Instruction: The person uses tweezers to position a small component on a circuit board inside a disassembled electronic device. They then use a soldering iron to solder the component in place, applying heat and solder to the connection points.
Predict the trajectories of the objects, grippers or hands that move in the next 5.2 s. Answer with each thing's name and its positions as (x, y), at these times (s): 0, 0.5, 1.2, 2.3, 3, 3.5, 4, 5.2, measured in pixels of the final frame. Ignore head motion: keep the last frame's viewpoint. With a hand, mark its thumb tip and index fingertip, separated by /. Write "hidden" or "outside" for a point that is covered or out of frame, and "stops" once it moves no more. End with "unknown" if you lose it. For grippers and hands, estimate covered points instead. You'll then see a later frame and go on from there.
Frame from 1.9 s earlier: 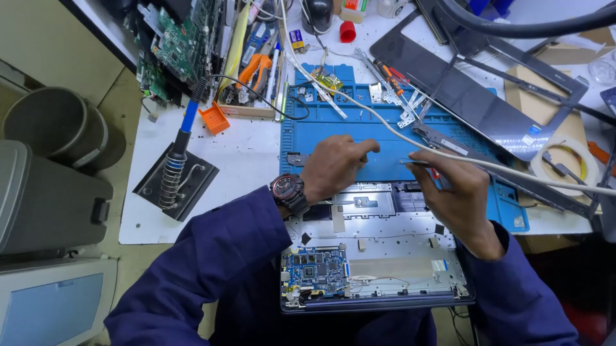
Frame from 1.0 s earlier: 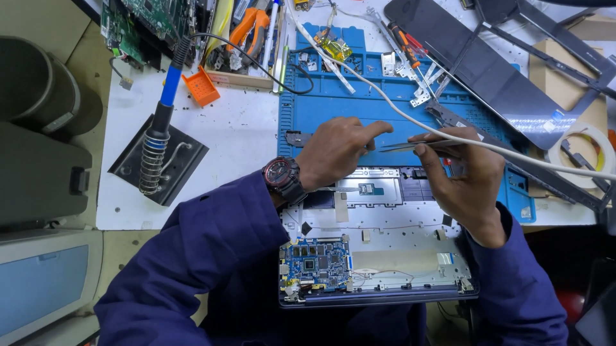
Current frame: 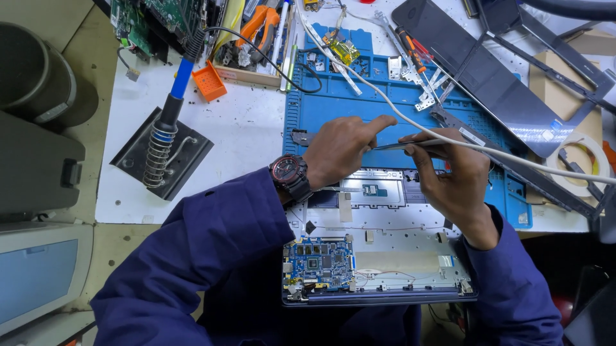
metal tweezers: (406, 144) (407, 145) (503, 219) (486, 187) (442, 214) (368, 140) (374, 143) (374, 143)
slim black and orange screwdriver: (414, 56) (414, 56) (414, 56) (414, 56) (414, 56) (414, 56) (434, 47) (471, 270)
tiny metal component: hidden hidden hidden (362, 208) (367, 232) (364, 245) (357, 213) (361, 215)
left hand: (365, 145)/(394, 122) (367, 146)/(394, 123) (369, 142)/(378, 143) (356, 212)/(364, 197) (365, 233)/(369, 232) (358, 248)/(368, 247) (352, 218)/(361, 209) (358, 218)/(352, 198)
right hand: (413, 145)/(415, 138) (415, 145)/(417, 138) (488, 210)/(488, 200) (469, 179)/(471, 179) (444, 211)/(437, 189) (386, 136)/(383, 130) (440, 75)/(446, 76) (448, 268)/(461, 254)

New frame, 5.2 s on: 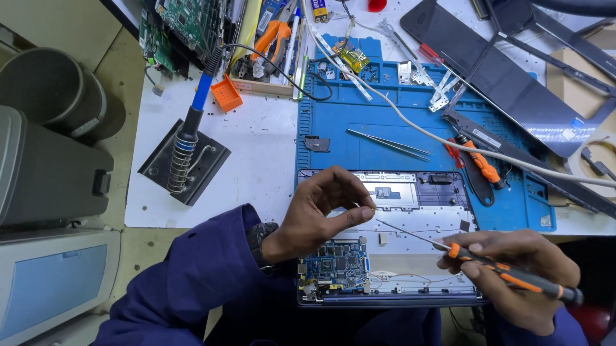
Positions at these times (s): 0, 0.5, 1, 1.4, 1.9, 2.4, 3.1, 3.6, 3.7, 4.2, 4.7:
slim black and orange screwdriver: (486, 264) (489, 265) (480, 262) (480, 261) (478, 267) (484, 270) (481, 270) (480, 268) (478, 270) (476, 275) (445, 160)
right hand: (465, 265)/(477, 250) (460, 264)/(472, 245) (450, 264)/(464, 247) (452, 265)/(469, 246) (456, 278)/(457, 261) (464, 275)/(463, 259) (458, 268)/(463, 254) (466, 274)/(469, 250) (470, 282)/(466, 251) (455, 276)/(459, 283) (461, 177)/(444, 144)

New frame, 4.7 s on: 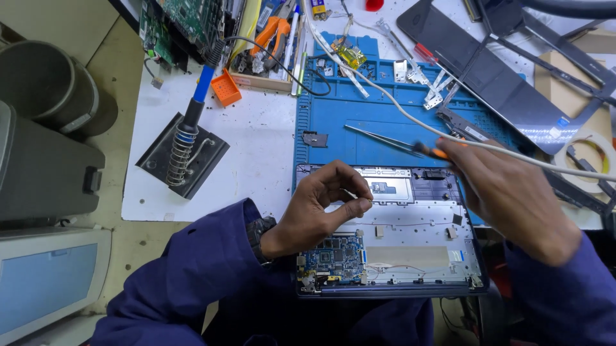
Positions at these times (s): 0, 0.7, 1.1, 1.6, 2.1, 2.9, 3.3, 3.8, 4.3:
metal tweezers: (385, 140) (380, 140) (448, 184) (489, 293) (469, 286) (460, 289) (410, 289) (383, 270) (397, 255)
slim black and orange screwdriver: (441, 154) (403, 127) stops
tiny metal component: (372, 201) (356, 179) (359, 178) (378, 222) (381, 226) (381, 229) hidden hidden hidden
left hand: (370, 205)/(364, 192) (352, 180)/(349, 169) (358, 181)/(350, 167) (376, 225)/(373, 214) (379, 231)/(374, 218) (377, 234)/(376, 223) (376, 234)/(375, 218) (389, 255)/(403, 252) (387, 307)/(408, 221)
right hand: (456, 171)/(440, 139) (394, 147)/(392, 143) (440, 186)/(435, 176) (445, 289)/(485, 268) (429, 284)/(468, 266) (425, 279)/(461, 270) (398, 295)/(406, 292) (377, 296)/(366, 272) (374, 291)/(370, 255)

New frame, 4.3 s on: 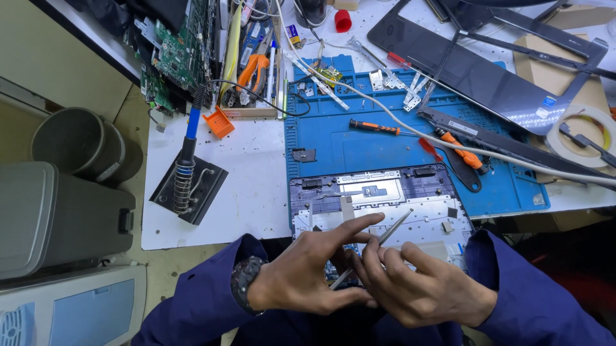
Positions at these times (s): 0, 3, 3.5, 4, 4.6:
metal tweezers: (372, 249) (298, 177) (299, 178) (298, 178) (292, 178)
left hand: (372, 300)/(380, 216) (301, 179)/(307, 174) (301, 179)/(308, 176) (300, 180)/(306, 175) (294, 179)/(294, 175)

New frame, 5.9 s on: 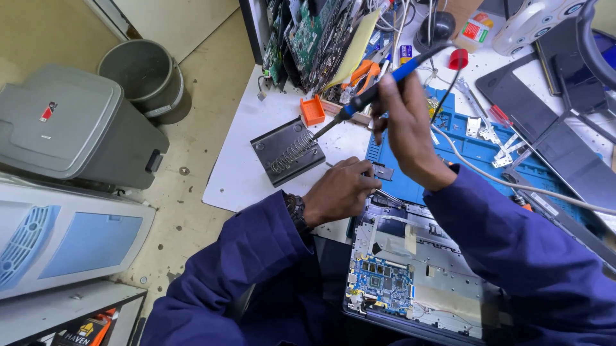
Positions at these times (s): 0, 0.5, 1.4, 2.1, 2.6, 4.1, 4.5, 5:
blue and black soldering iron: (377, 90) (499, 142) (493, 187) (492, 208) (493, 209) (492, 214) (493, 216) (489, 213)
left hand: (371, 184)/(378, 192) (374, 187)/(378, 189) (364, 190)/(378, 183) (357, 188)/(373, 187) (359, 185)/(371, 187) (357, 183)/(370, 185) (360, 184)/(371, 186) (363, 184)/(373, 184)
right hand: (386, 78)/(379, 84) (488, 146)/(506, 127) (469, 189)/(478, 179) (480, 212)/(482, 203) (480, 211)/(487, 204) (483, 217)/(487, 207) (485, 217)/(486, 210) (476, 215)/(480, 210)

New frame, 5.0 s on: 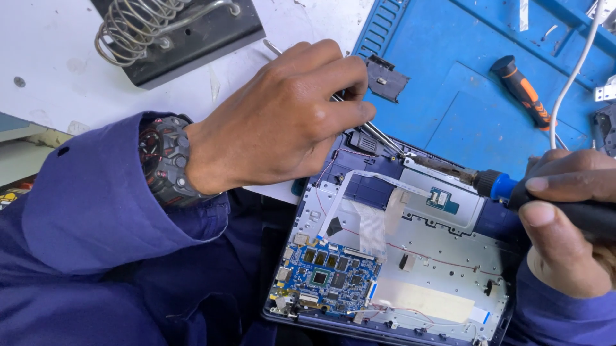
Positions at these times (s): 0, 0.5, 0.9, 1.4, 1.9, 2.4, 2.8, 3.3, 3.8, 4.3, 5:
left hand: (343, 106)/(365, 111) (343, 107)/(360, 112) (342, 106)/(357, 113) (336, 105)/(351, 114) (338, 98)/(354, 112) (339, 97)/(350, 113) stops
right hand: (531, 204)/(539, 189) (532, 204)/(540, 188) (536, 205)/(545, 189) (534, 204)/(544, 188) (536, 208)/(543, 191) (532, 207)/(544, 192) (524, 188)/(534, 182) (528, 185)/(537, 182) (526, 187)/(532, 182) stops

